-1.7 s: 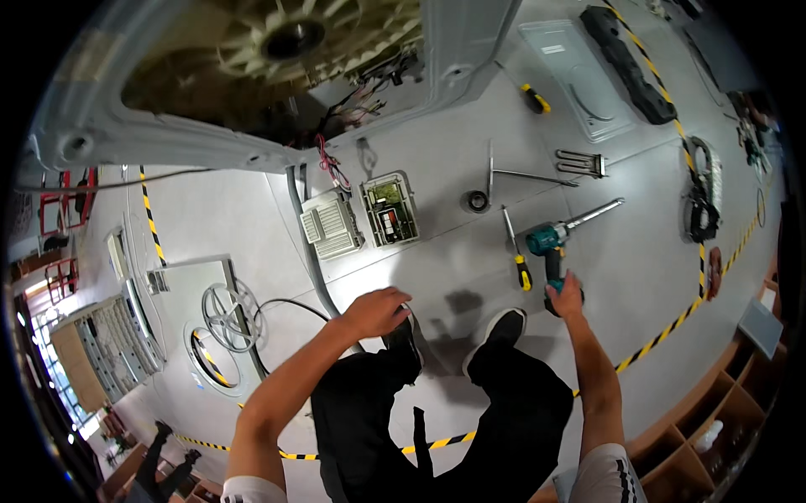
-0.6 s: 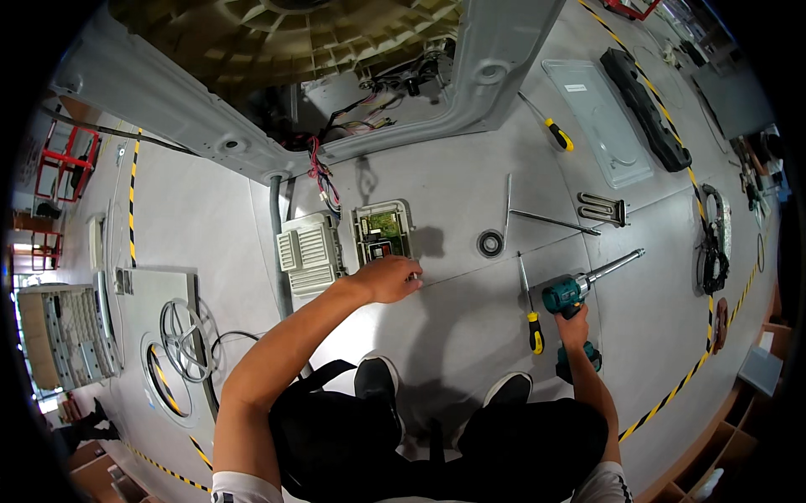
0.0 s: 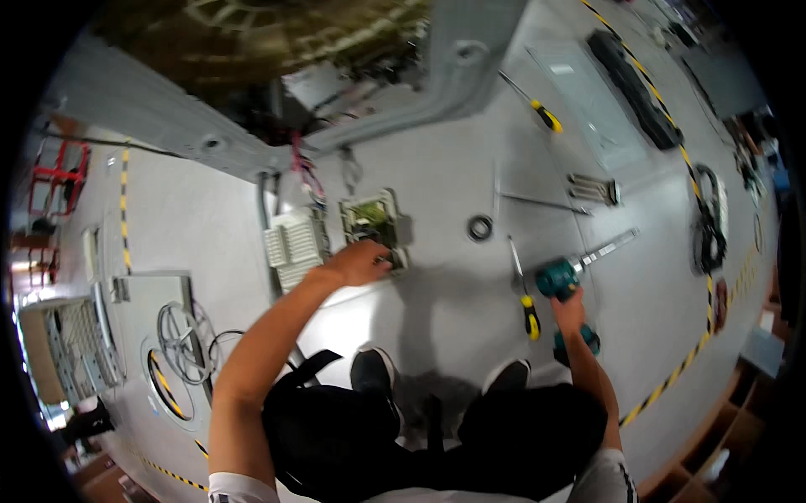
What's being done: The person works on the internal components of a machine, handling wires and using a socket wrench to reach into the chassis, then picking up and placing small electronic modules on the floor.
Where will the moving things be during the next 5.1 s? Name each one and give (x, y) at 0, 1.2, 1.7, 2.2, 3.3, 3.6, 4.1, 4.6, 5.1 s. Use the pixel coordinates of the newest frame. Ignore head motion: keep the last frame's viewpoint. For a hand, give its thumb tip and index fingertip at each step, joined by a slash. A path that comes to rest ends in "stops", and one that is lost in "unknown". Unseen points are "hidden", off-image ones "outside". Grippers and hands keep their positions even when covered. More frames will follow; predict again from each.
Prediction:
metal T-handle socket wrench: (534, 201) (534, 201) (534, 201) (523, 201) (423, 183) (392, 148) (362, 144) stops
left hand: (386, 264)/(383, 254) (382, 303)/(382, 292) (372, 312)/(369, 302) (407, 285)/(402, 280) (377, 127)/(386, 134) (376, 119)/(386, 127) (368, 126)/(376, 140) (365, 122)/(373, 135) (360, 122)/(371, 132)
right hand: (554, 297)/(577, 285) (551, 292)/(577, 261) (492, 199)/(497, 192) (519, 212)/(519, 205) (452, 215)/(428, 219) (406, 171)/(399, 183) (381, 184)/(368, 191) (381, 181)/(366, 181) (370, 185)/(370, 186)

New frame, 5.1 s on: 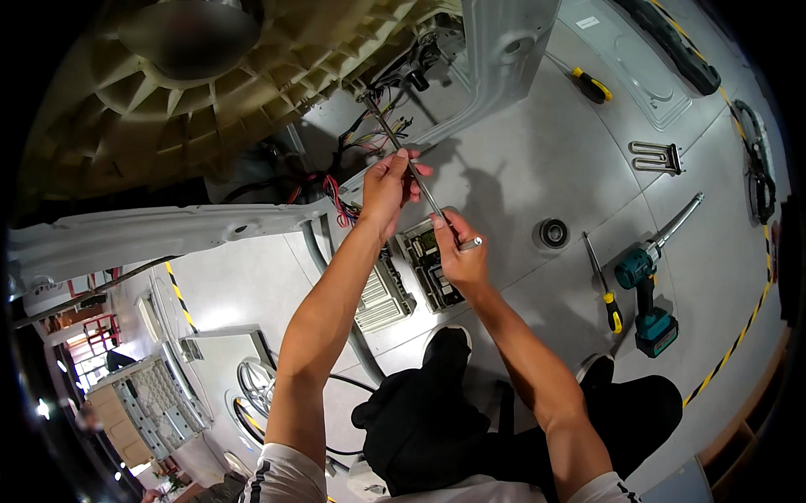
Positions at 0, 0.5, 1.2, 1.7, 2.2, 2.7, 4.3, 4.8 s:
left hand: (404, 149)/(419, 155) (403, 146)/(421, 151) (419, 161)/(442, 175) (467, 260)/(454, 272) (462, 267)/(453, 276) (425, 184)/(430, 185) (423, 156)/(437, 165) (416, 157)/(434, 161)
right hand: (437, 221)/(435, 219) (438, 215)/(431, 213) (457, 226)/(459, 203) (469, 229)/(468, 194) (462, 199)/(446, 192) (441, 215)/(431, 195) (440, 245)/(427, 217) (456, 238)/(439, 231)

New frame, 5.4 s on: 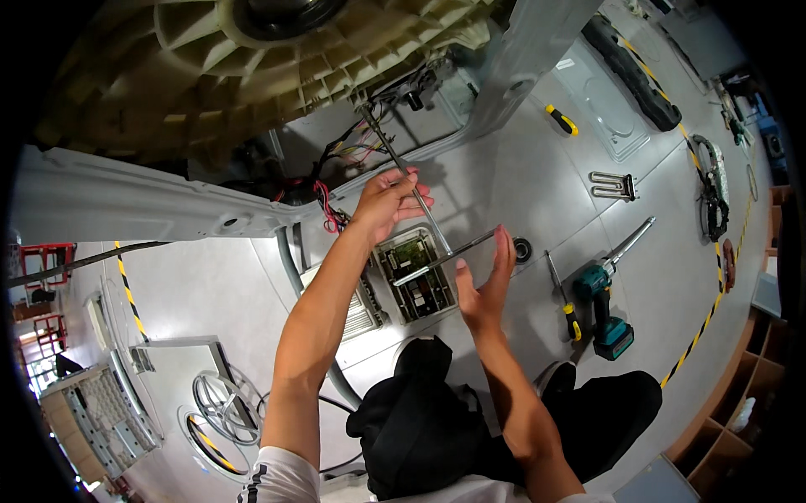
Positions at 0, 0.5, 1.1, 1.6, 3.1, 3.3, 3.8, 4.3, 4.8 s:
right hand: (464, 261)/(496, 228) (439, 253)/(440, 243) (462, 269)/(455, 261) (467, 250)/(455, 217) (444, 250)/(444, 221) (462, 254)/(464, 223) (437, 253)/(433, 235) (461, 253)/(449, 251) (461, 260)/(454, 232)

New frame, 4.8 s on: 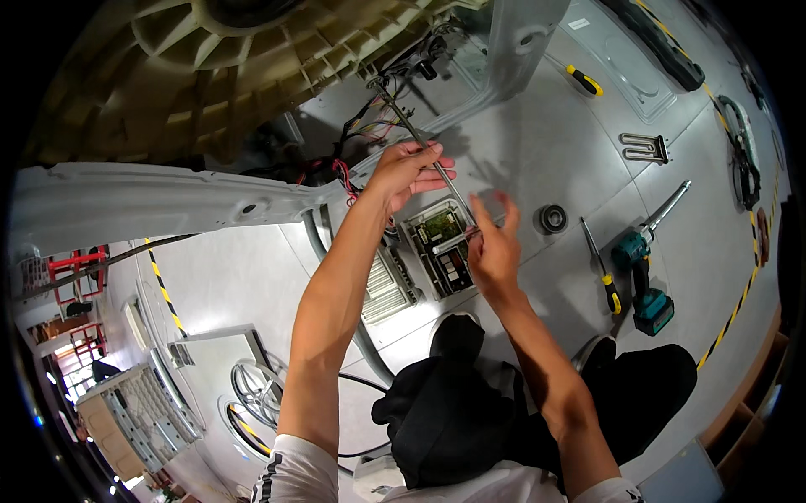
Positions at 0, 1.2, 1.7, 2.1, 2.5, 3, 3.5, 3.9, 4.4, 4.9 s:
metal T-handle socket wrench: (438, 167) (440, 164) (444, 169) (439, 166) (441, 163) (445, 157) (437, 162) (451, 150) (443, 155) (436, 167)
right hand: (490, 232)/(481, 202) (469, 231)/(468, 209) (479, 223)/(466, 224) (476, 243)/(477, 207) (465, 232)/(463, 217) (507, 221)/(508, 205) (476, 215)/(468, 209) (496, 218)/(487, 208) (499, 219)/(467, 236) (472, 223)/(465, 211)

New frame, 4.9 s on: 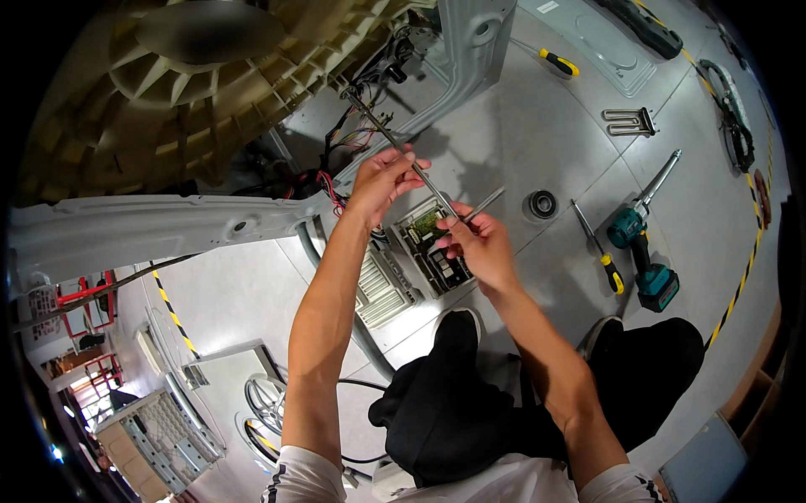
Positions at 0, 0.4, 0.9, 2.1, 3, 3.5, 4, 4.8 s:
left hand: (412, 153)/(416, 151) (413, 145)/(416, 142) (405, 148)/(411, 143) (409, 148)/(414, 146) (413, 145)/(423, 137) (411, 142)/(424, 133) (407, 144)/(417, 142) (384, 136)/(390, 148)
right hand: (455, 217)/(448, 206) (482, 218)/(489, 195) (448, 232)/(447, 203) (457, 235)/(446, 208) (469, 230)/(460, 215) (462, 222)/(461, 202) (467, 251)/(454, 226) (465, 229)/(457, 201)

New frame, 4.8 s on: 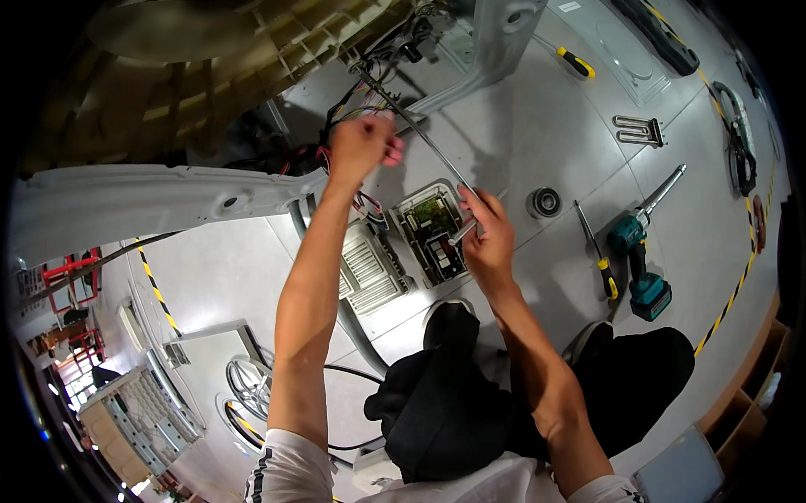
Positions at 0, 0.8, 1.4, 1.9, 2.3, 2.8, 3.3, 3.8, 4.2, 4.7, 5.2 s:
metal T-handle socket wrench: (435, 148) (416, 158) (421, 158) (412, 162) (410, 164) (419, 156) (425, 153) (409, 162) (409, 163) (438, 151) (431, 155)
left hand: (391, 115)/(395, 129) (356, 70)/(359, 74) (352, 69)/(364, 72) stops
right hand: (469, 220)/(464, 190) (475, 235)/(494, 216) (464, 245)/(464, 211) (469, 240)/(459, 226) (438, 228)/(437, 210) (461, 241)/(450, 219) (474, 233)/(466, 228) (458, 248)/(450, 222) (459, 230)/(430, 241) (487, 235)/(487, 217) (504, 218)/(484, 201)

